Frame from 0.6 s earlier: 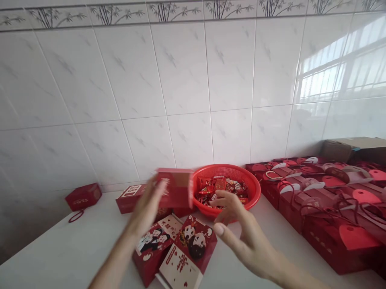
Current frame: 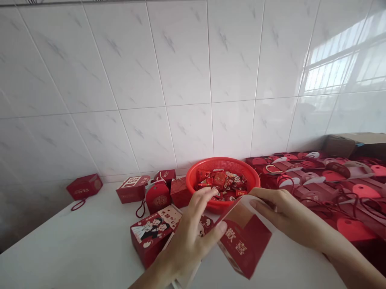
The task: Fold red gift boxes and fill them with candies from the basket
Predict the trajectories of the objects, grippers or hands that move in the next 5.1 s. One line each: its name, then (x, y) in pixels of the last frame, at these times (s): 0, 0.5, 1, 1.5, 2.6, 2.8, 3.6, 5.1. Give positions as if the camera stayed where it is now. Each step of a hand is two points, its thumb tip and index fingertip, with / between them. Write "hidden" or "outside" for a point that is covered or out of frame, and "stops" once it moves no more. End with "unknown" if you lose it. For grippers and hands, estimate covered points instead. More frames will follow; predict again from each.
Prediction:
red gift box with cream label: (244, 237) (243, 251) (240, 253) (241, 262) (239, 241) (239, 241) (235, 239) (235, 239)
left hand: (223, 222)/(216, 192) (236, 237)/(240, 241) (237, 285)/(239, 230) outside/(235, 228) (238, 271)/(229, 214) (234, 276)/(230, 225) (217, 208)/(221, 194) (226, 174)/(222, 173)
right hand: (248, 198)/(258, 214) (236, 213)/(244, 225) (242, 217)/(238, 218) (246, 238)/(242, 231) (269, 254)/(250, 220) (263, 239)/(252, 217) (237, 203)/(230, 199) (229, 173)/(232, 171)

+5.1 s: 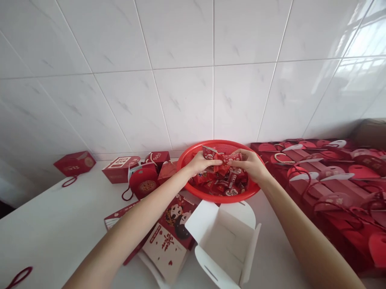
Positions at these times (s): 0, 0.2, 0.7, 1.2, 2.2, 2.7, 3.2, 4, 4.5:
left hand: (224, 163)/(219, 160) (224, 165)/(219, 156) (219, 164)/(216, 149) (221, 160)/(215, 151) (210, 197)/(218, 188) (208, 193)/(214, 191) (221, 167)/(217, 162) (224, 169)/(228, 155) (225, 183)/(229, 153)
right hand: (227, 162)/(232, 159) (228, 161)/(233, 159) (231, 153)/(235, 154) (231, 152)/(237, 156) (230, 156)/(238, 158) (229, 158)/(237, 159) (229, 156)/(236, 158) (227, 160)/(227, 157) (229, 166)/(234, 155)

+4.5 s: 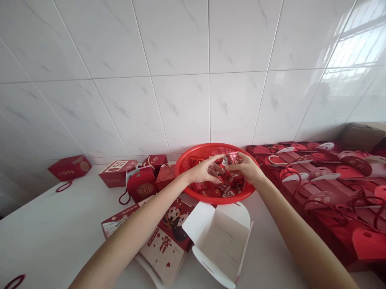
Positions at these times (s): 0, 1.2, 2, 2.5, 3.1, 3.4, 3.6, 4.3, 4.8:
left hand: (221, 185)/(226, 156) (218, 166)/(219, 156) (219, 170)/(221, 158) (216, 166)/(220, 164) (204, 185)/(205, 183) (208, 198)/(203, 189) (208, 199)/(205, 192) (213, 164)/(219, 164) (216, 163)/(220, 162)
right hand: (225, 168)/(230, 158) (222, 174)/(223, 164) (220, 173)/(221, 167) (221, 170)/(224, 166) stops

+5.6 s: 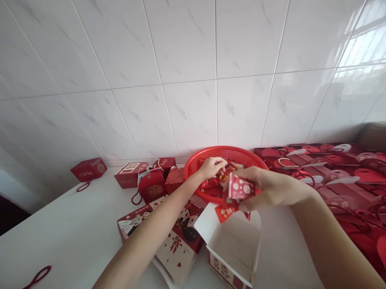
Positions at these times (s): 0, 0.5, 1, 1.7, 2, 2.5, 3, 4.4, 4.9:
handful of red wrapped candies: (236, 195) (233, 257) stops
left hand: (225, 163)/(226, 168) (225, 159)/(225, 163) (209, 185)/(213, 185) (224, 190)/(228, 189) (223, 178)/(234, 179) (224, 187)/(234, 190) (228, 197)/(232, 199) (224, 195)/(220, 185) (220, 187)/(219, 184)
right hand: (240, 208)/(233, 199) (240, 241)/(231, 227) (243, 210)/(231, 195) (236, 177)/(233, 177) (237, 183)/(232, 181) (237, 189)/(236, 187) (237, 189)/(238, 188) (239, 192)/(229, 188) (240, 169)/(235, 170)

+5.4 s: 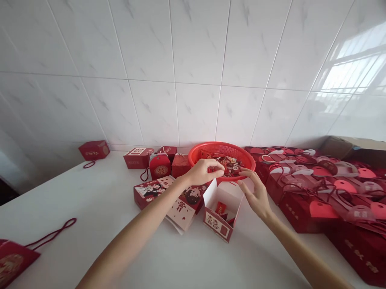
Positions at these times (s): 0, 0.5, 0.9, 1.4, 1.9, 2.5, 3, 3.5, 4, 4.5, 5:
red gift box with cream label: (222, 212) (225, 225) (224, 225) (224, 226) (225, 228) (227, 228) (225, 228) (224, 226) (219, 217) (223, 213) (234, 217)
left hand: (223, 172)/(224, 172) (218, 209)/(223, 196) (218, 206)/(222, 191) (222, 218)/(226, 203) (226, 203)/(228, 211) (226, 205)/(231, 208) (220, 202)/(226, 200) (219, 205)/(226, 203) (217, 197)/(223, 199) (217, 194)/(222, 193) (228, 196)/(234, 193)
right hand: (239, 180)/(238, 175) (243, 193)/(237, 188) (243, 194)/(231, 198) (239, 195)/(232, 197) (241, 194)/(236, 191) (233, 199)/(232, 193) (234, 203)/(222, 202) (229, 205)/(223, 200) (225, 218)/(225, 196) (228, 211)/(225, 192) (229, 211)/(232, 195)

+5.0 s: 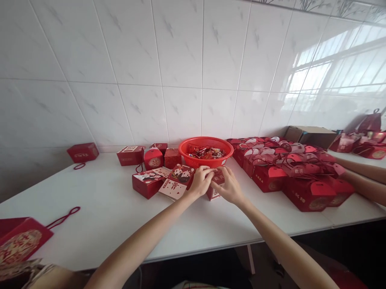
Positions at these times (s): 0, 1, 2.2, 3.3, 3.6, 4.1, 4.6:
red gift box with cream label: (216, 184) (260, 187) (261, 169) stops
red gift box with cord handle: (153, 159) (153, 159) (153, 159) (153, 144) (188, 158) (215, 187) (218, 191)
left hand: (212, 172)/(216, 170) (215, 184)/(218, 183) (213, 188)/(217, 184) (129, 138)/(136, 135) (175, 137)/(178, 135) (209, 167)/(215, 169) (202, 176)/(212, 170)
right hand: (212, 181)/(214, 171) (258, 187)/(263, 175) (254, 181)/(277, 160) (213, 184)/(211, 165) (221, 168)/(219, 149) (218, 181)/(212, 179) (227, 170)/(222, 174)

